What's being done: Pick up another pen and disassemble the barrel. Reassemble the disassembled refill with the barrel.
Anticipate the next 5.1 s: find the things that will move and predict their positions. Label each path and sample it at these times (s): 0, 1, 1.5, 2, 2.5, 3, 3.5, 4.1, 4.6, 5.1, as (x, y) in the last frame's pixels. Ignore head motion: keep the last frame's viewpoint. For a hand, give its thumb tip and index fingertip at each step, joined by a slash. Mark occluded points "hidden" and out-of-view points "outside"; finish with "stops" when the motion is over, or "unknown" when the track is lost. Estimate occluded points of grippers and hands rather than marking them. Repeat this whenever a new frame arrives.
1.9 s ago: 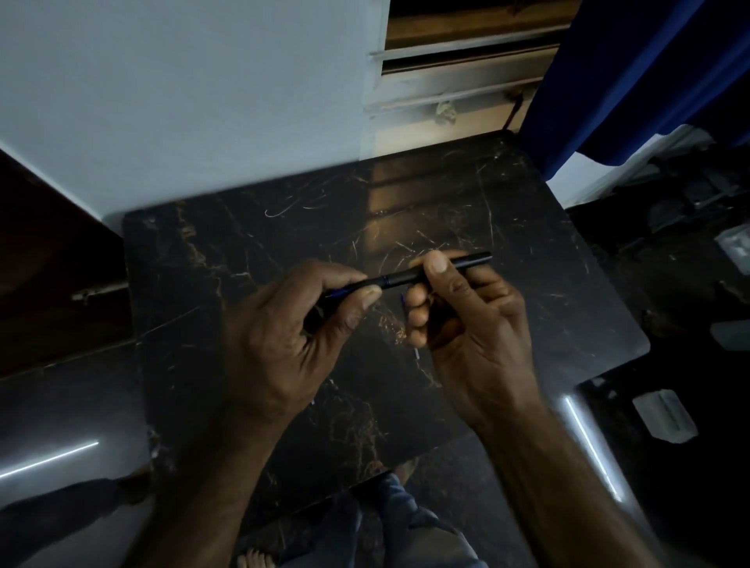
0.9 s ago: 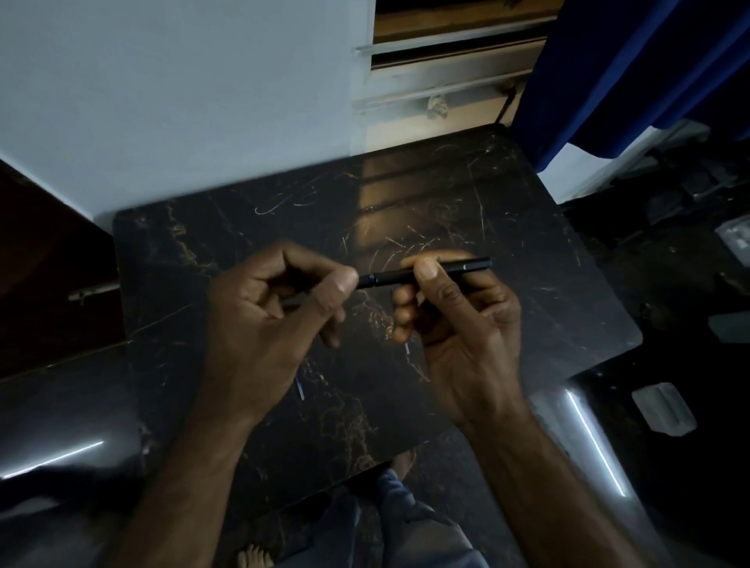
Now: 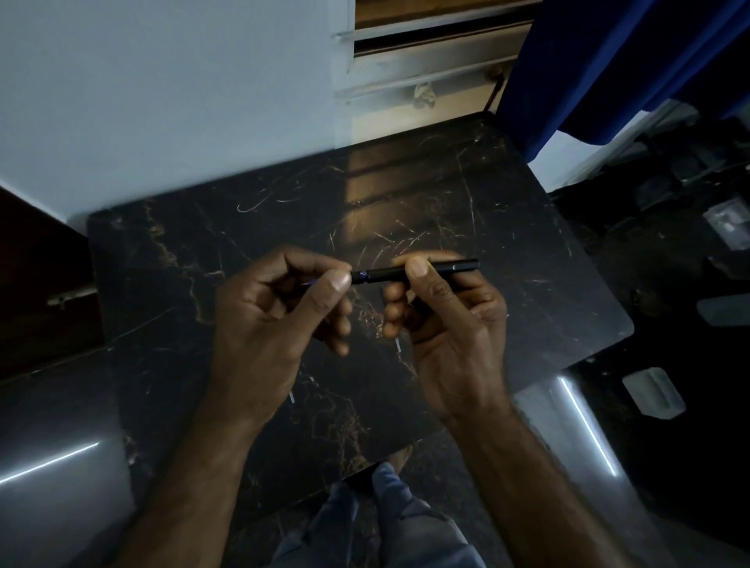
black pen barrel: (422, 271) (434, 286) (422, 314) (426, 325) (431, 326) (427, 307) (418, 309) (426, 307) (458, 314) (471, 322)
blue-tipped pen grip section: (330, 280) (309, 285) (283, 265) (286, 347) (289, 345) (297, 345) (306, 345) stops
blue ink refill: hidden (356, 288) (321, 291) (331, 305) (340, 303) (325, 280) (311, 283) (274, 265) (289, 319) (295, 330)
left hand: (341, 274)/(345, 278) (324, 272)/(325, 269) (292, 267)/(290, 237) (300, 355)/(290, 339) (305, 346)/(289, 329) (322, 279)/(332, 259) (299, 265)/(315, 259) (255, 234)/(270, 244) (285, 289)/(286, 303) (286, 297)/(281, 314)
right hand: (413, 269)/(397, 264) (426, 275)/(399, 280) (383, 300)/(365, 290) (392, 310)/(371, 303) (397, 312)/(377, 304) (393, 293)/(373, 285) (383, 294)/(364, 284) (390, 294)/(369, 286) (422, 302)/(403, 295) (432, 313)/(417, 305)

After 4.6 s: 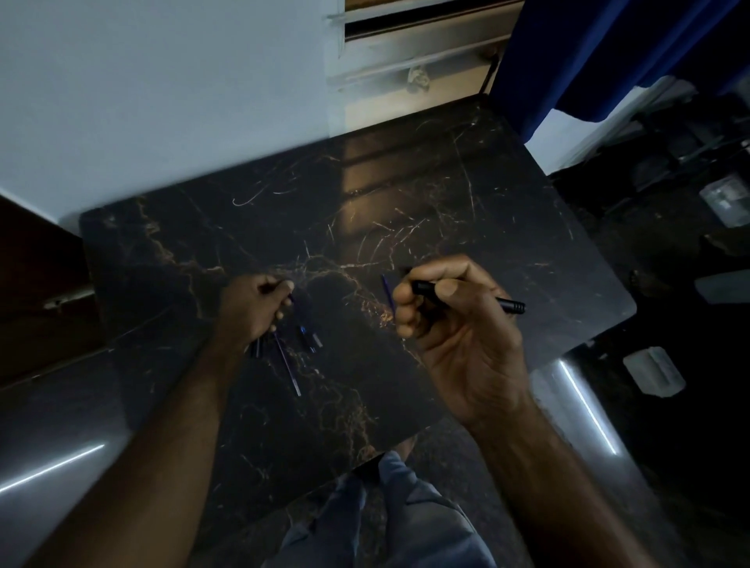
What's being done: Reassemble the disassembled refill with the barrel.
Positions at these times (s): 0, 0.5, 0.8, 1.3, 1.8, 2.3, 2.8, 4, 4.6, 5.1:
black pen barrel: (469, 297) (483, 305) (486, 303) (478, 292) (479, 277) (486, 280) (509, 232) (469, 238) (500, 235) (499, 245)
blue-tipped pen grip section: (311, 338) (311, 338) (311, 338) (311, 338) hidden hidden hidden hidden (327, 313) (341, 292)
blue ink refill: (294, 312) (303, 322) (329, 299) stops
blue ink refill: (287, 363) (287, 363) (287, 363) (287, 363) (301, 348) (314, 335) (376, 183) (448, 216) (488, 218) (476, 229)
left hand: (286, 282)/(288, 296) (287, 290)/(283, 308) (273, 299)/(264, 323) (296, 366)/(286, 379) (332, 300)/(335, 307) (330, 308)/(333, 317) (362, 202)/(366, 203) (396, 214)/(438, 208) (338, 312)/(332, 303) (350, 296)/(349, 293)
right hand: (432, 287)/(412, 280) (442, 297)/(427, 290) (448, 295)/(430, 288) (443, 286)/(425, 281) (446, 271)/(433, 261) (453, 273)/(442, 264) (486, 224)/(458, 220) (442, 235)/(429, 234) (480, 235)/(471, 236) (474, 240)/(469, 242)

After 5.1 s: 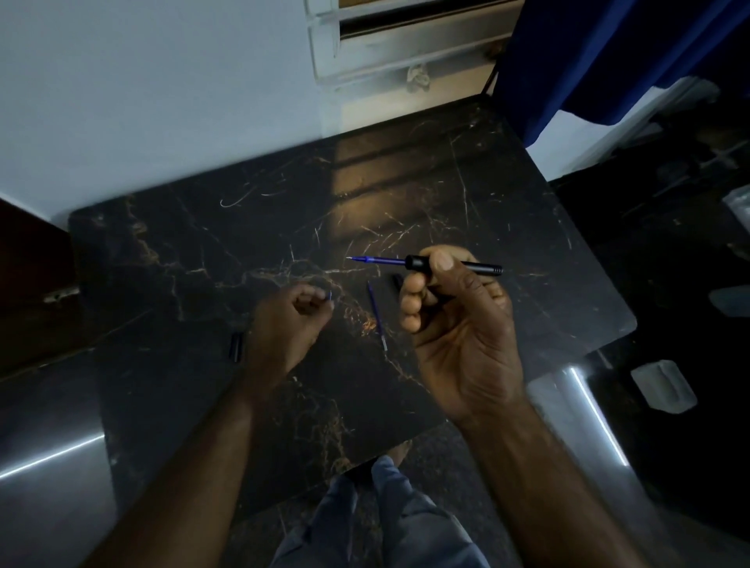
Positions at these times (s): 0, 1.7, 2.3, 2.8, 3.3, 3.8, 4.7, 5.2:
black pen barrel: (455, 267) hidden (335, 193) (280, 226) (340, 208) (368, 218) (350, 229) (346, 245)
blue-tipped pen grip section: (321, 299) hidden (219, 187) (179, 221) (243, 228) (270, 224) (257, 236) (283, 243)

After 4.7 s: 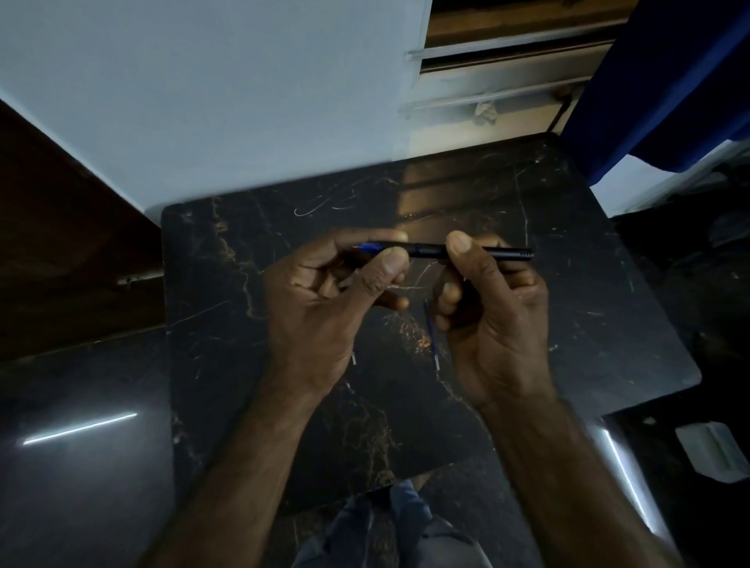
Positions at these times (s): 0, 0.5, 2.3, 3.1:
black pen barrel: (475, 252) (462, 266) (459, 258) (391, 334)
blue-tipped pen grip section: (384, 249) (400, 257) hidden hidden
black pen cap with blue clip: hidden (292, 348) (365, 218) (371, 299)
left hand: (394, 259)/(393, 234) (329, 259)/(336, 243) (382, 234)/(385, 231) (343, 311)/(341, 317)
right hand: (449, 245)/(453, 265) (441, 252)/(439, 282) (441, 248)/(440, 255) (383, 322)/(385, 326)

